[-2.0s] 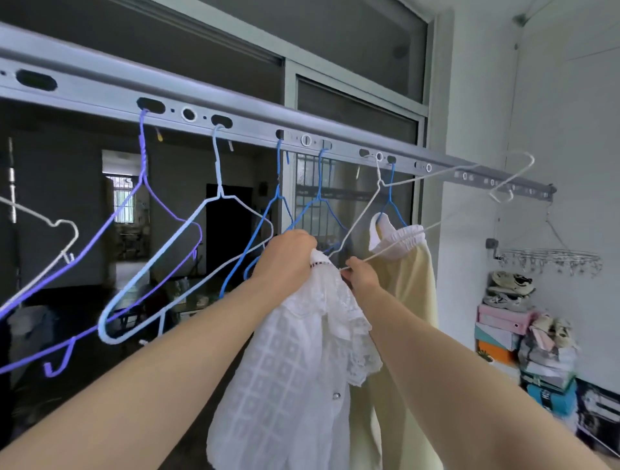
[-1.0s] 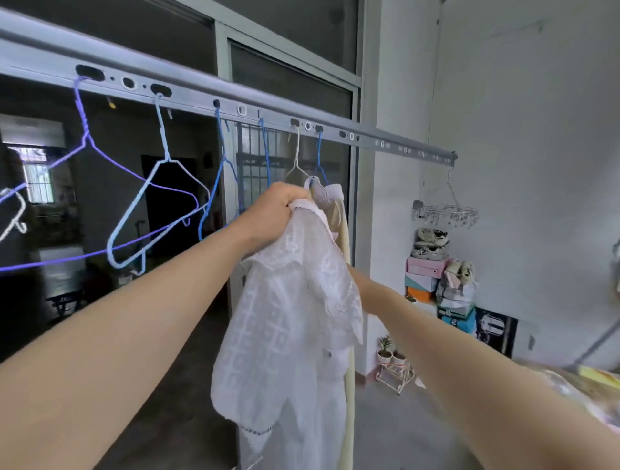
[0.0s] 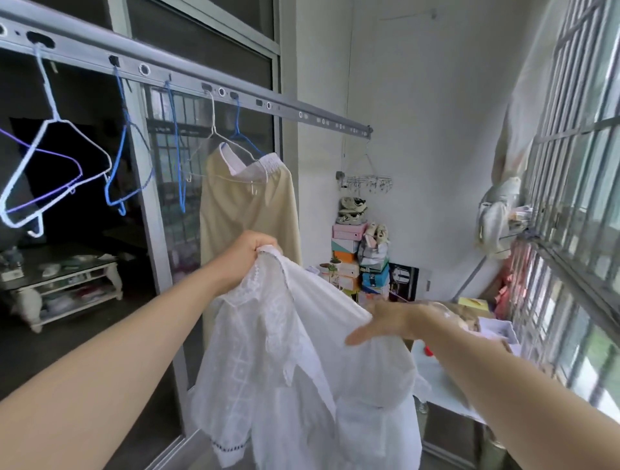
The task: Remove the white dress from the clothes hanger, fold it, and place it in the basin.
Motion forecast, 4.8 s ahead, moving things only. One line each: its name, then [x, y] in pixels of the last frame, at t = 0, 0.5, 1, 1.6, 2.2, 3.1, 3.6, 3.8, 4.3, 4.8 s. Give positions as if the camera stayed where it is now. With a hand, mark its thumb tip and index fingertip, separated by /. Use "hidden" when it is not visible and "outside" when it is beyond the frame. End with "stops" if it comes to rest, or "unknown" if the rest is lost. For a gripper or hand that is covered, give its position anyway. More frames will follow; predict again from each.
white dress: [305, 373] [295, 392] [296, 394] [294, 397] [286, 399] [294, 386] [296, 387] [299, 372] [300, 364] [291, 367]
left hand: [268, 263]/[268, 268] [256, 301]/[257, 307] [237, 336]/[242, 317] [248, 320]/[239, 315] [230, 307]/[235, 299] [260, 328]/[271, 302] [259, 305]/[252, 306] [263, 287]/[263, 285] [267, 281]/[264, 278] [287, 281]/[289, 286]
right hand: [352, 344]/[351, 326] [355, 309]/[353, 300] [356, 297]/[352, 291] [349, 301]/[349, 311] [349, 329]/[355, 313] [337, 321]/[331, 309] [346, 308]/[342, 302] [343, 289]/[339, 289] [348, 279]/[343, 275] [299, 276]/[303, 275]

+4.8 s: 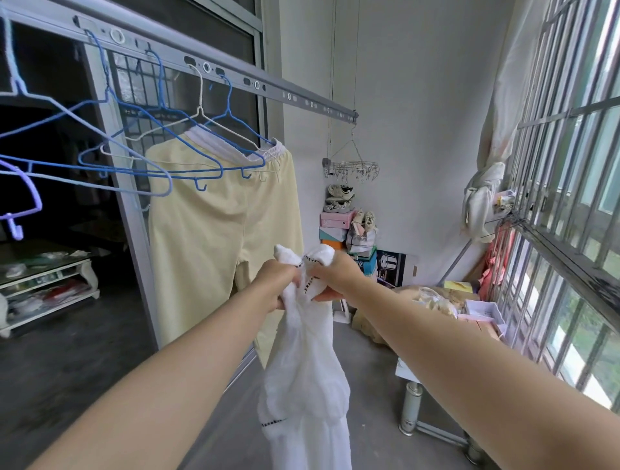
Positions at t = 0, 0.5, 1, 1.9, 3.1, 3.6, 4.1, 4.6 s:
white dress: [305, 368] [307, 368] [309, 360] [324, 358] [321, 358] [308, 352] [324, 377] [344, 381]
left hand: [294, 276]/[297, 281] [305, 270]/[301, 262] [282, 244]/[277, 242] [292, 239]/[287, 234] [308, 229]/[303, 225] [302, 220]/[291, 221] [301, 277]/[313, 298] [334, 340]/[333, 289]
right hand: [308, 270]/[311, 268] [311, 293]/[322, 262] [339, 321]/[337, 301] [328, 328]/[329, 334] [312, 335]/[311, 330] [313, 329]/[308, 328] [333, 289]/[325, 295] [349, 290]/[342, 275]

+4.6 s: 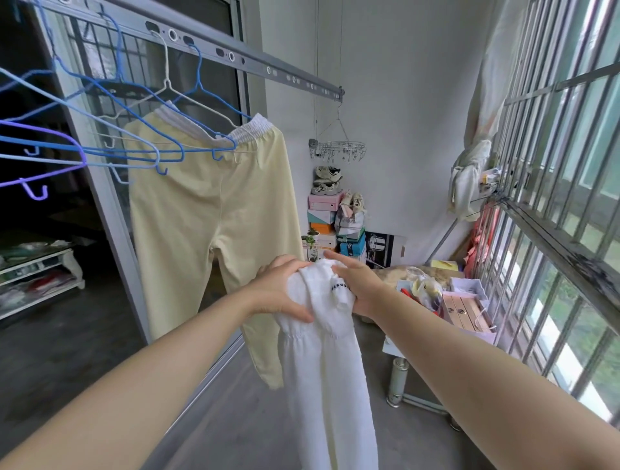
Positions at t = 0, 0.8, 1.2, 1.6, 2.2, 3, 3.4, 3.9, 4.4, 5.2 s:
white dress: [325, 359] [317, 343] [309, 345] [314, 348] [331, 352] [313, 334] [320, 344] [320, 352] [314, 362] [318, 360]
left hand: [313, 319]/[314, 269] [309, 262]/[314, 247] [290, 257]/[298, 247] [287, 252]/[296, 247] [280, 259]/[279, 268] [309, 248]/[317, 244] [242, 270]/[245, 260] [260, 290]/[280, 307] [284, 304]/[310, 321] [312, 324]/[307, 313]
right hand: [330, 269]/[323, 254] [316, 343]/[312, 300] [312, 328]/[298, 314] [320, 349]/[300, 339] [335, 310]/[320, 289] [316, 338]/[294, 323] [318, 320]/[316, 294] [317, 287]/[325, 239] [323, 279]/[345, 235] [321, 350]/[321, 316]

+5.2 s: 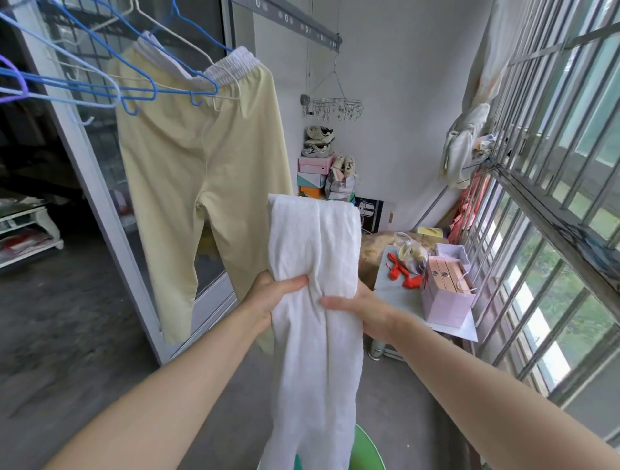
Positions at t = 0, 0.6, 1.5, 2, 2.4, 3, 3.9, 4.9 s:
white dress: [315, 315] [330, 333] [330, 365] [324, 365] [312, 365] [325, 324] [323, 280] [307, 330]
left hand: [309, 280]/[303, 270] [320, 281]/[305, 261] [298, 317]/[298, 285] [292, 310]/[298, 299] [291, 292]/[290, 273] [339, 325]/[303, 278] [304, 312]/[297, 305] [280, 311]/[291, 312]
right hand: [319, 304]/[318, 273] [331, 277]/[335, 275] [327, 328]/[331, 266] [326, 322]/[326, 288] [323, 312]/[328, 286] [344, 256]/[357, 245] [346, 250]/[353, 261] [345, 301]/[315, 311]

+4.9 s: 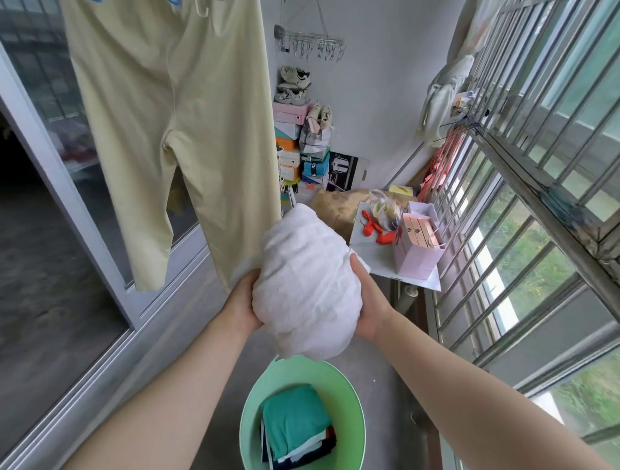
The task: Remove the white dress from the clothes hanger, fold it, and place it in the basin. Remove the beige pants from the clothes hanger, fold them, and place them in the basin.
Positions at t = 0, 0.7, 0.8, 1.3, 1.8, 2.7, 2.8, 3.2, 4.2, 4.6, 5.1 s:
white dress: [307, 283] [307, 298] [310, 297] [333, 303] [322, 342] [299, 408] [295, 398] [290, 399] stops
left hand: [279, 264]/[289, 265] [270, 274]/[284, 276] [274, 269]/[291, 272] [295, 291]/[317, 292] [311, 337]/[315, 344] [293, 396]/[283, 406] [287, 388]/[275, 398] [278, 398]/[259, 397] [279, 435]/[286, 394] [282, 408]/[280, 400] [286, 365]/[292, 360]
right hand: [348, 254]/[315, 264] [336, 282]/[314, 286] [343, 279]/[318, 284] [355, 295]/[336, 296] [338, 343]/[320, 346] [323, 400]/[328, 398] [321, 396]/[330, 388] [311, 408]/[307, 382] [313, 413]/[294, 403] [310, 402]/[299, 405] [314, 366]/[306, 364]

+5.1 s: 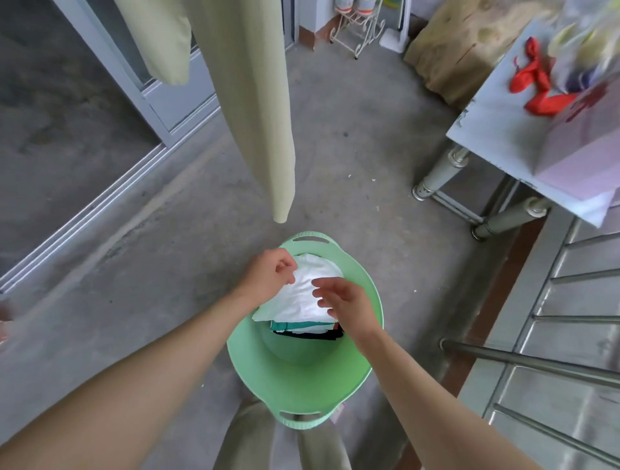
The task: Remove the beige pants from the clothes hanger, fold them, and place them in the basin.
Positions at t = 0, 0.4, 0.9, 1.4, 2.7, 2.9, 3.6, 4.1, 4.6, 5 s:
beige pants: [237, 78] [237, 78] [237, 78] [237, 78] outside outside outside outside outside [265, 14]
left hand: [284, 271]/[294, 270] [272, 217]/[280, 219] unknown
right hand: [325, 291]/[312, 285] [348, 251]/[334, 243] unknown

